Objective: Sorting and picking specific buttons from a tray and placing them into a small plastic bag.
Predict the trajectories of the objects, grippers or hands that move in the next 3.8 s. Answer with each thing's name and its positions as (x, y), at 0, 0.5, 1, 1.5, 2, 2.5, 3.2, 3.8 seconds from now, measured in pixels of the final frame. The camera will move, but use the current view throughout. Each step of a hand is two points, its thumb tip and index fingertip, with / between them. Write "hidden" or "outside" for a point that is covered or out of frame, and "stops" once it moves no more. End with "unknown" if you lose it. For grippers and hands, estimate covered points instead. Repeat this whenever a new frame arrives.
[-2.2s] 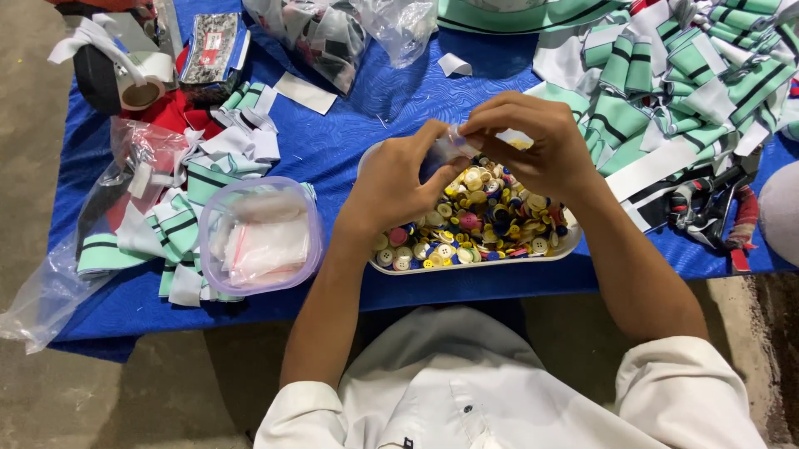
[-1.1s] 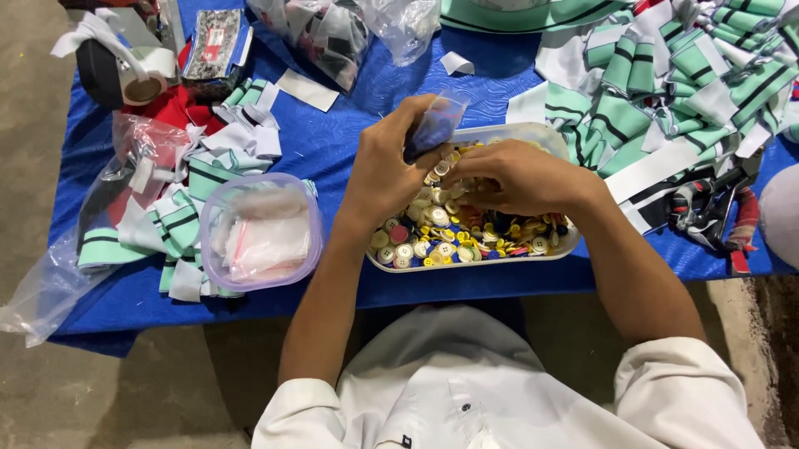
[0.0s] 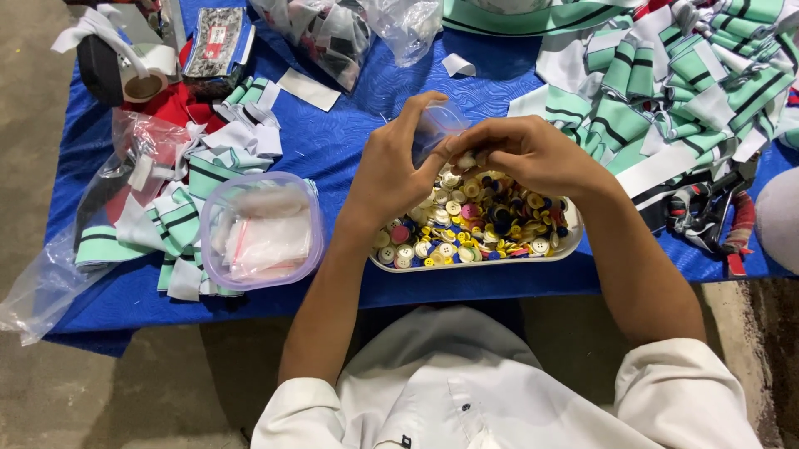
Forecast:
small clear zip bag: (437, 128) (438, 128) (439, 127) (439, 131) (452, 148) (441, 132) stops
left hand: (458, 144)/(449, 100) (456, 143)/(449, 99) (457, 143)/(447, 101) (463, 149)/(444, 110) (470, 171)/(464, 138) (450, 153)/(450, 108) (459, 143)/(449, 113) (454, 142)/(447, 104)
right hand: (479, 157)/(453, 147) (468, 156)/(449, 151) (455, 238)/(448, 224) (465, 197)/(462, 197) (480, 137)/(466, 132) (495, 137)/(482, 136) (479, 187)/(463, 178) (470, 173)/(458, 164)

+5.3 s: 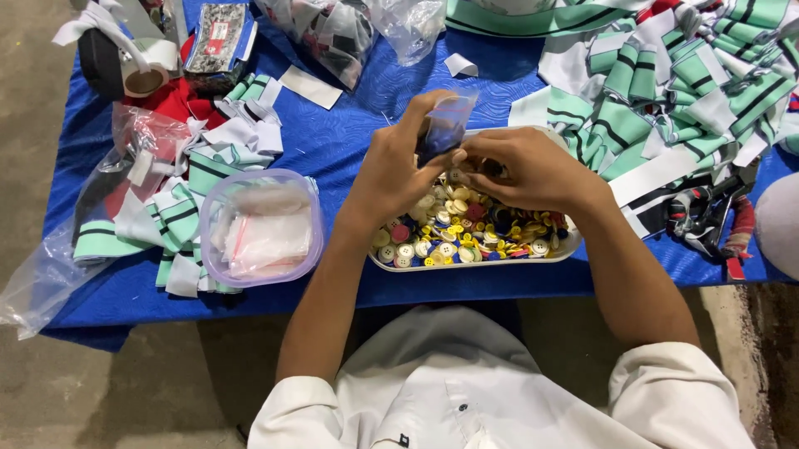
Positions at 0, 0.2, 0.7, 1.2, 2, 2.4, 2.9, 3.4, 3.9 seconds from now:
small clear zip bag: (447, 125) (450, 126) (447, 128) (436, 125) (425, 123) (435, 128) (441, 125) (447, 134) (454, 150)
left hand: (460, 158)/(451, 95) (466, 159)/(456, 100) (456, 161)/(458, 108) (463, 145)/(452, 102) (445, 121)/(432, 108) (450, 130)/(442, 114) (450, 136)/(444, 105) (461, 142)/(452, 128) (469, 163)/(462, 145)
right hand: (470, 177)/(456, 160) (458, 186)/(451, 167) (471, 179)/(453, 163) (479, 164)/(458, 145) (492, 156)/(457, 148) (499, 160)/(495, 169) (482, 193)/(463, 180) (501, 153)/(480, 153) (489, 142)/(481, 123)

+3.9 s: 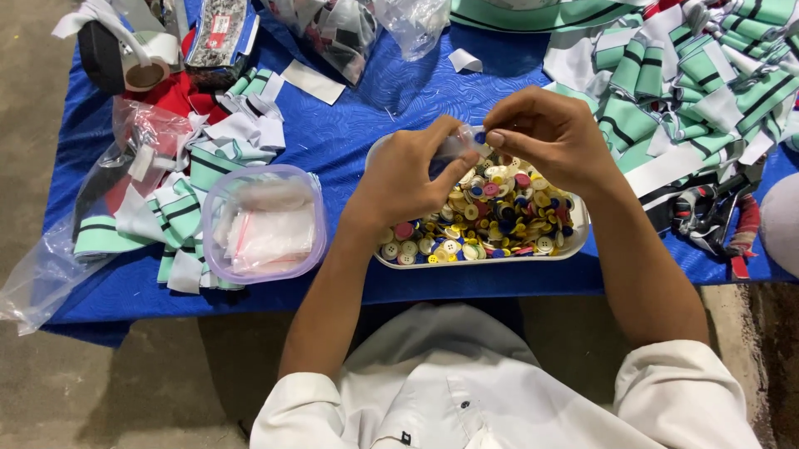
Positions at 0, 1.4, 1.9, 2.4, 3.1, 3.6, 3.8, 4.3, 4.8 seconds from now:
small clear zip bag: (458, 146) (441, 110) (434, 108) (432, 107) (436, 109) (436, 108) (437, 108) (450, 128) (458, 140)
teal blue button: hidden (464, 167) (471, 155) (471, 145) hidden hidden hidden hidden hidden
left hand: (473, 159)/(466, 141) (453, 139)/(449, 96) (451, 133)/(448, 96) (448, 127)/(446, 98) (447, 132)/(445, 97) (446, 134)/(443, 89) (447, 133)/(444, 90) (468, 151)/(460, 121) (473, 172)/(469, 125)
right hand: (494, 138)/(486, 119) (472, 178)/(451, 159) (478, 162)/(453, 155) (475, 153)/(465, 142) (489, 154)/(468, 146) (484, 178)/(467, 165) (477, 177)/(466, 160) (485, 154)/(474, 151) (516, 126)/(497, 109)

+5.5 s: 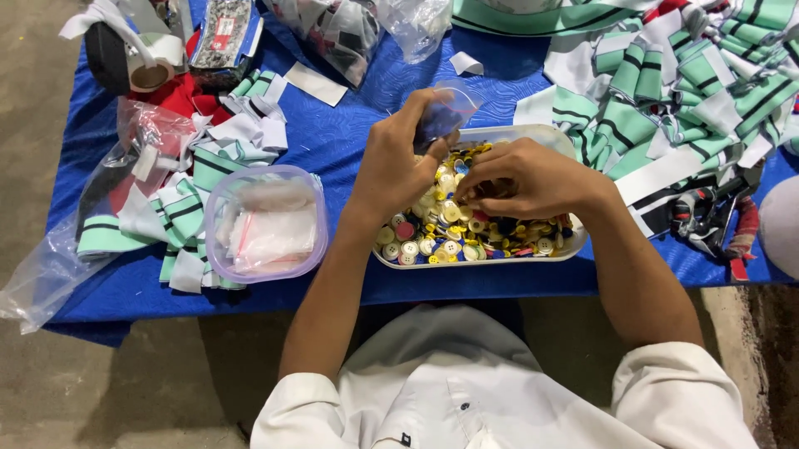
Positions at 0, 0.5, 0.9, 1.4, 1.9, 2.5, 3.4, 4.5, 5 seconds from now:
small clear zip bag: (444, 117) (447, 117) (448, 120) (447, 131) (456, 147) (460, 145) (464, 132) (454, 135) (453, 134)
left hand: (449, 141)/(453, 98) (449, 141)/(455, 101) (450, 144)/(457, 102) (471, 148)/(460, 127) (470, 164)/(452, 151) (471, 173)/(467, 141) (470, 163)/(476, 123) (459, 150)/(467, 131) (458, 151)/(464, 139)
right hand: (473, 201)/(460, 197) (484, 169)/(463, 174) (482, 169)/(466, 173) (478, 171)/(467, 157) (493, 138)/(485, 116) (481, 157)/(476, 137) (493, 129)/(489, 125) (484, 142)/(470, 131) (473, 140)/(468, 126)

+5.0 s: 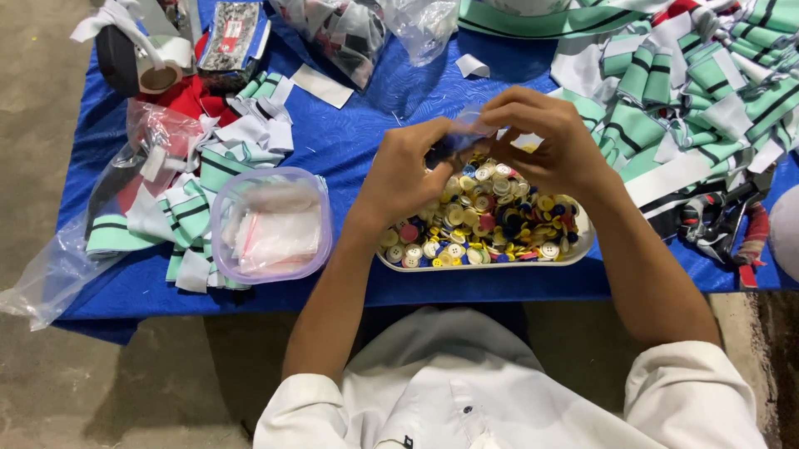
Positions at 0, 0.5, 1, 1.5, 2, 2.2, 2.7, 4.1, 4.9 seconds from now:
small clear zip bag: (458, 137) (467, 136) (472, 138) (462, 139) (465, 135) (463, 143) (444, 119) (456, 131) (456, 132)
left hand: (463, 155)/(469, 143) (484, 172)/(480, 140) (466, 166)/(473, 138) (457, 164)/(455, 156) (464, 161)/(461, 156) (483, 166)/(469, 153) (468, 134)/(457, 107) (475, 144)/(470, 121) (475, 141)/(466, 124)
right hand: (478, 144)/(473, 130) (493, 131)/(488, 124) (493, 138)/(489, 119) (490, 133)/(483, 132) (488, 134)/(483, 134) (489, 132)/(482, 133) (468, 194)/(448, 176) (480, 169)/(462, 163) (478, 167)/(462, 160)

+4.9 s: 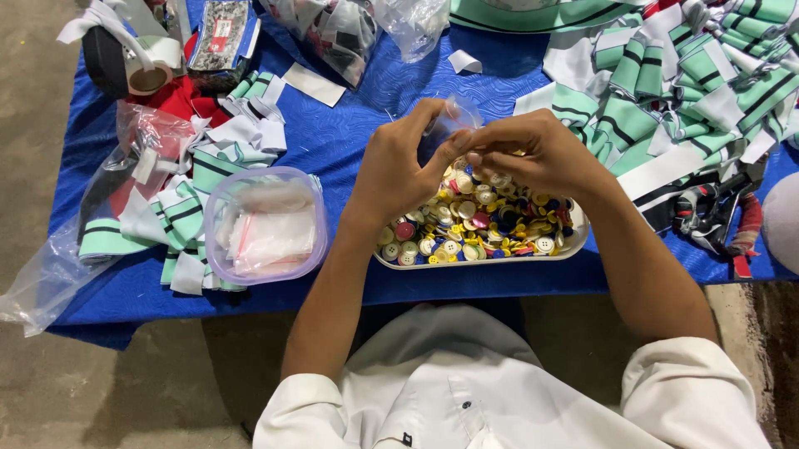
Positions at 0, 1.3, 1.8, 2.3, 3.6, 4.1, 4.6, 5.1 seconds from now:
small clear zip bag: (448, 128) (456, 139) (453, 127) (437, 109) (438, 123) (457, 147) (453, 124) (444, 115)
left hand: (467, 137)/(458, 120) (474, 154)/(458, 132) (475, 150)/(462, 113) (452, 127)/(445, 116) (463, 133)/(442, 113) (477, 163)/(459, 140) (462, 161)/(462, 102) (463, 144)/(451, 99)
right hand: (472, 163)/(455, 156) (487, 128)/(486, 108) (505, 105)/(494, 78) (480, 130)/(464, 120) (473, 147)/(472, 145) (484, 134)/(481, 126) (498, 110)/(491, 98) (469, 162)/(458, 163)

